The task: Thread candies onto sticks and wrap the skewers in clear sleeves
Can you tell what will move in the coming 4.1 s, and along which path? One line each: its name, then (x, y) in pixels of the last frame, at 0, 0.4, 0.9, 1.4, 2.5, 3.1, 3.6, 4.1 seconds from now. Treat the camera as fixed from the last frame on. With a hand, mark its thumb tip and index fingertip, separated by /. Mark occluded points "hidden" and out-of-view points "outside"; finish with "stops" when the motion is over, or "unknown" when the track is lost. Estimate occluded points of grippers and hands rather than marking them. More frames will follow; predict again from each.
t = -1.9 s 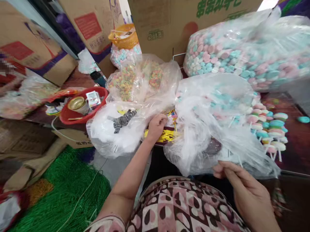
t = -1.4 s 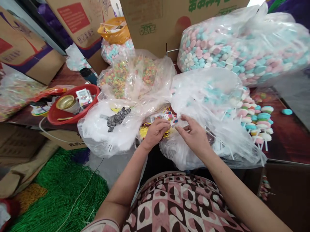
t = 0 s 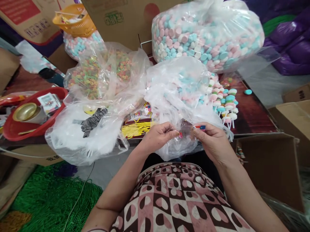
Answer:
clear printed sleeve: (186, 131) (184, 131) (190, 129) (189, 123) (176, 120) (177, 126) (177, 127) (179, 129)
pastel candy skewer: hidden hidden hidden (232, 102) (222, 122) (206, 134) (201, 135) (199, 135)
left hand: (180, 132)/(176, 136) (179, 127)/(169, 138) (189, 133)/(189, 135) (183, 124)/(182, 127) (169, 122)/(171, 121) (172, 124)/(175, 124) (171, 123)/(174, 123) (174, 127)/(177, 128)
right hand: (192, 128)/(192, 128) (193, 126)/(190, 129) (200, 122)/(204, 139) (228, 111)/(224, 115) (236, 143)/(234, 141) (236, 147)/(232, 147) (231, 147)/(230, 147) (228, 145)/(224, 147)

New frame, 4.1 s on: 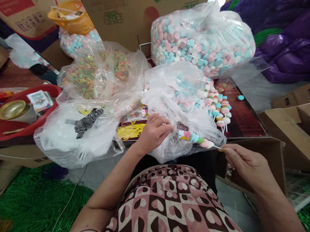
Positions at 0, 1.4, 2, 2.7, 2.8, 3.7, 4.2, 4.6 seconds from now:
clear printed sleeve: (176, 132) (164, 81) (152, 88) (161, 93) (159, 100) (155, 108) (157, 113) (157, 111)
pastel candy skewer: (195, 138) (186, 119) (177, 120) (178, 121) (175, 124) (171, 124) stops
left hand: (171, 129)/(174, 130) (188, 104)/(193, 104) (170, 97)/(176, 91) (175, 114)/(178, 100) (167, 104)/(171, 93) (159, 97)/(166, 96) (167, 106)/(171, 109) (169, 105)/(171, 107)
right hand: (222, 148)/(218, 150) (199, 134)/(193, 137) (190, 137)/(187, 137) (189, 137)/(184, 139) (188, 138)/(183, 140) (187, 139)/(182, 142) (185, 138)/(180, 146) (184, 142)/(182, 142)

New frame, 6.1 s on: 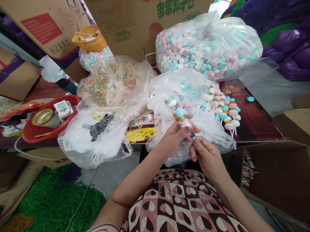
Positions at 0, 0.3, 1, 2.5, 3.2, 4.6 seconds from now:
clear printed sleeve: (180, 117) (186, 112) (180, 117) (193, 128) (194, 129) (118, 117)
pastel candy skewer: (180, 116) (186, 111) (180, 116) (194, 129) (194, 129) (118, 117)
left hand: (190, 124)/(194, 120) (194, 129)/(190, 137) (193, 123)/(196, 118) (191, 142)/(187, 145) (190, 142)/(193, 130) (121, 124)/(126, 131)
right hand: (194, 140)/(189, 141) (197, 139)/(192, 143) (192, 139)/(189, 146) (187, 126)/(184, 124) (187, 125)/(185, 123) (143, 132)/(140, 134)

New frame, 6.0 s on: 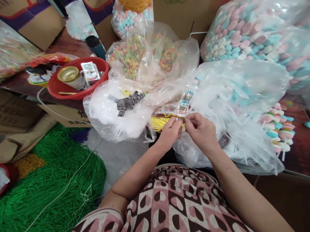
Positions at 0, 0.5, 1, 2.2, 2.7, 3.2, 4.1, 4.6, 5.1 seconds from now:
clear printed sleeve: (185, 105) (193, 107) (206, 114) (200, 110) (197, 128) (193, 126) (204, 149) outside hidden
pastel candy skewer: (185, 106) (193, 108) (206, 115) (200, 110) (197, 129) (193, 127) (206, 152) outside hidden
gold twist tie: (182, 118) (187, 119) (196, 125) (197, 124) (199, 123) (201, 122) (275, 169) outside hidden
thin white plastic bag: (232, 115) (232, 115) (232, 115) (232, 115) (232, 115) (232, 115) (232, 115) (241, 119) (209, 119)
left hand: (185, 117)/(181, 125) (185, 114)/(186, 126) (194, 124)/(190, 136) (195, 106)/(205, 104) (199, 118)/(204, 100) (197, 135)/(196, 123) (198, 156)/(206, 146) (241, 135)/(261, 119) (227, 93)/(220, 78)
right hand: (186, 120)/(185, 122) (188, 120)/(188, 123) (194, 127)/(188, 125) (203, 125)/(199, 128) unknown

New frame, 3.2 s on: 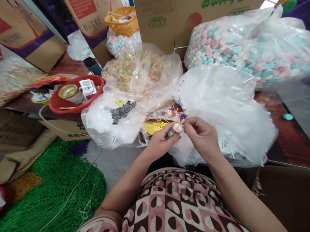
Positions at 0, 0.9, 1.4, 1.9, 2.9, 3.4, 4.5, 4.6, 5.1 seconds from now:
clear printed sleeve: (176, 127) (180, 145) (299, 200) hidden hidden hidden hidden hidden hidden
pastel candy skewer: (176, 128) (181, 146) (299, 200) hidden hidden hidden hidden hidden hidden
gold twist tie: (183, 123) (252, 159) (300, 184) hidden hidden hidden hidden hidden hidden
clear printed sleeve: hidden hidden hidden hidden hidden (164, 114) (164, 112) (172, 115) (211, 128)
thin white plastic bag: (220, 116) (220, 116) (221, 118) (198, 120) (199, 123) (206, 121) stops
left hand: (179, 135)/(180, 125) (183, 153)/(174, 140) (219, 131)/(230, 115) (206, 96)/(200, 84) (191, 99)/(193, 93) (160, 119)/(163, 119) (163, 112)/(166, 114) (171, 117)/(172, 118) (211, 132)/(209, 125)
right hand: (183, 124)/(181, 125) (189, 134)/(182, 142) outside/(300, 187) outside (221, 133)/(215, 128) (205, 144)/(199, 140) (197, 139)/(192, 135) (199, 133)/(194, 126) (226, 129)/(222, 129)

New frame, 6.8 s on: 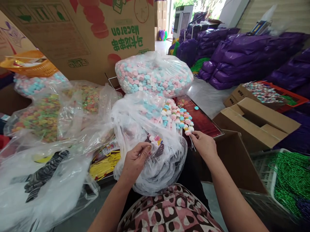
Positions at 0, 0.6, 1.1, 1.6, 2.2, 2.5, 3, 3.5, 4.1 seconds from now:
pastel candy skewer: (188, 124) (190, 122) (193, 120) (198, 117) (204, 114) (206, 115) (207, 101) (205, 100) hidden
left hand: (151, 147)/(153, 147) (147, 144)/(148, 147) (146, 144)/(148, 146) (144, 144)/(144, 149) (144, 144)/(144, 149) stops
right hand: (191, 133)/(191, 133) (196, 133)/(195, 136) (202, 137)/(202, 140) unknown

